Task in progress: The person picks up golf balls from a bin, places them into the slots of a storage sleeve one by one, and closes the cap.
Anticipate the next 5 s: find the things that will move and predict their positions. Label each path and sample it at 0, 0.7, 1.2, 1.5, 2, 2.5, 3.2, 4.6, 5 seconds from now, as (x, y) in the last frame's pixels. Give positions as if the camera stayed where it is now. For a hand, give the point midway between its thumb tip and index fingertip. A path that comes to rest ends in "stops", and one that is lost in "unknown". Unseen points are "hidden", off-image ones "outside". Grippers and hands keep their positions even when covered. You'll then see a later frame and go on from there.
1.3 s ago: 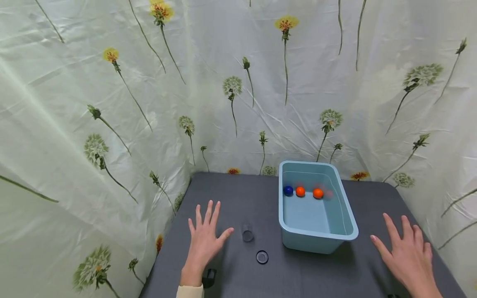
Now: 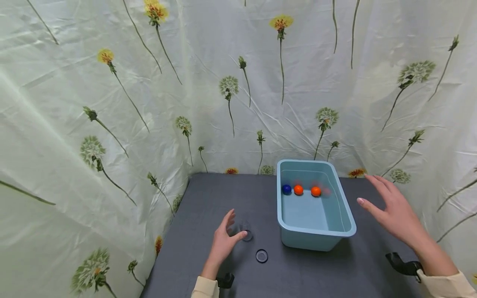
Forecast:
clear plastic ball sleeve: (247, 229) (247, 229) (247, 229) (247, 229) (247, 229) (249, 228) (250, 227) (254, 210) (257, 210)
orange golf ball: (316, 191) (316, 191) (316, 191) (316, 191) hidden hidden (309, 205) (292, 191) (284, 197)
left hand: (237, 222) (246, 225) (252, 226) (253, 227) (253, 227) (254, 227) (256, 226) (254, 212) (256, 212)
right hand: (361, 189) (314, 173) (304, 176) (301, 181) (306, 189) unknown

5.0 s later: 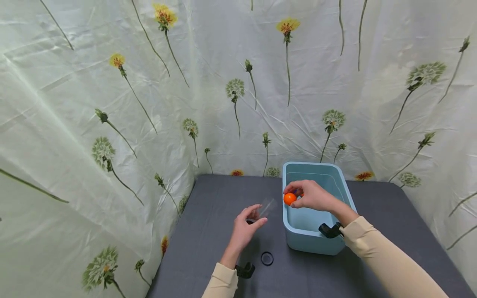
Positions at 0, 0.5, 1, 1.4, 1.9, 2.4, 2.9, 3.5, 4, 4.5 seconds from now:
orange golf ball: (290, 199) (284, 204) (277, 207) (256, 223) (253, 221) (251, 221) stops
right hand: (286, 202) (279, 206) (275, 208) (280, 201) (294, 186) (300, 188) (301, 193) (304, 196) (307, 201) (308, 202)

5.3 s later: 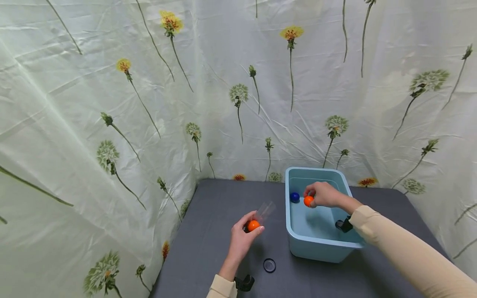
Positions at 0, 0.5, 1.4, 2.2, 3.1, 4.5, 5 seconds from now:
clear plastic ball sleeve: (261, 216) (263, 217) (266, 221) (269, 225) (265, 225) (258, 225) (258, 225)
orange golf ball: (253, 226) (256, 227) (257, 231) (258, 234) (255, 235) (250, 235) (249, 236)
orange golf ball: (309, 201) (304, 199) (288, 207) (286, 213) (265, 227) (257, 227) (257, 227)
left hand: (258, 221) (260, 222) (263, 226) (265, 231) (263, 230) (257, 230) (256, 231)
right hand: (306, 203) (301, 201) (284, 210) (281, 215) (290, 198) (295, 196) (297, 205)

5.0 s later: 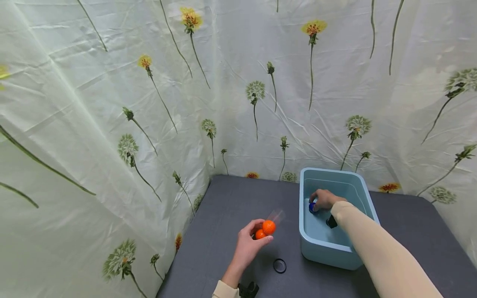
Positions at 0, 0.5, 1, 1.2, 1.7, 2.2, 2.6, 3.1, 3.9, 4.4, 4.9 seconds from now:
clear plastic ball sleeve: (270, 225) (270, 225) (272, 226) (274, 226) (275, 226) (277, 226) (280, 228) (283, 230) (268, 231) (257, 235) (254, 248)
orange golf ball: (261, 235) (260, 234) (262, 235) (263, 236) (266, 235) (267, 235) (271, 237) (272, 238) (260, 239) (250, 243) (248, 256)
orange golf ball: (269, 227) (268, 226) (271, 227) (272, 228) (274, 227) (276, 227) (280, 230) (282, 231) (268, 231) (257, 235) (254, 249)
blue golf ball: (313, 206) (316, 210) (320, 208) (322, 206) (323, 202) (312, 203) (303, 211) (298, 217) (276, 222) (262, 226) (260, 239)
left hand: (268, 231) (267, 230) (269, 231) (271, 231) (273, 231) (275, 232) (278, 233) (280, 234) (268, 234) (256, 237) (252, 250)
right hand: (312, 207) (315, 213) (318, 211) (319, 209) (318, 205) (307, 205) (299, 213) (293, 219) (290, 230) (274, 262) (276, 272)

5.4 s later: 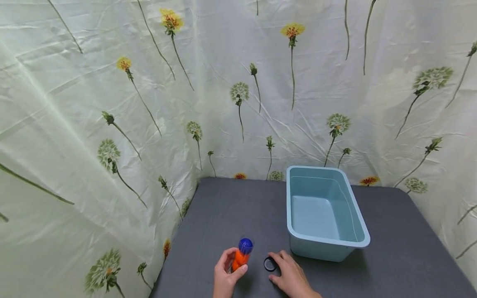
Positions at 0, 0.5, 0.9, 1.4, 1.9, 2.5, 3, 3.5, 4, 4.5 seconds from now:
clear plastic ball sleeve: (241, 256) (245, 256) (246, 257) (252, 261) (255, 262) (262, 268) (264, 266) (266, 263) (266, 258) (260, 237)
black round cap: (270, 264) (271, 267) (267, 266) (270, 261) (275, 257) (279, 261) (281, 258) (281, 256) (274, 251) (262, 227)
orange golf ball: (236, 265) (239, 265) (241, 265) (244, 268) (248, 269) (252, 272) (254, 271) (257, 269) (260, 264) (258, 246)
orange golf ball: (241, 257) (245, 258) (246, 258) (252, 261) (255, 263) (261, 268) (263, 266) (265, 263) (265, 260) (259, 241)
blue golf ball: (245, 246) (249, 247) (252, 248) (258, 251) (263, 254) (272, 263) (273, 261) (274, 259) (268, 255) (261, 235)
left hand: (240, 258) (243, 258) (245, 260) (250, 262) (255, 263) (262, 269) (264, 269) (266, 268) (269, 259) (262, 241)
right hand: (266, 270) (266, 272) (263, 270) (266, 264) (269, 258) (272, 266) (273, 264) (274, 261) (271, 257) (287, 255)

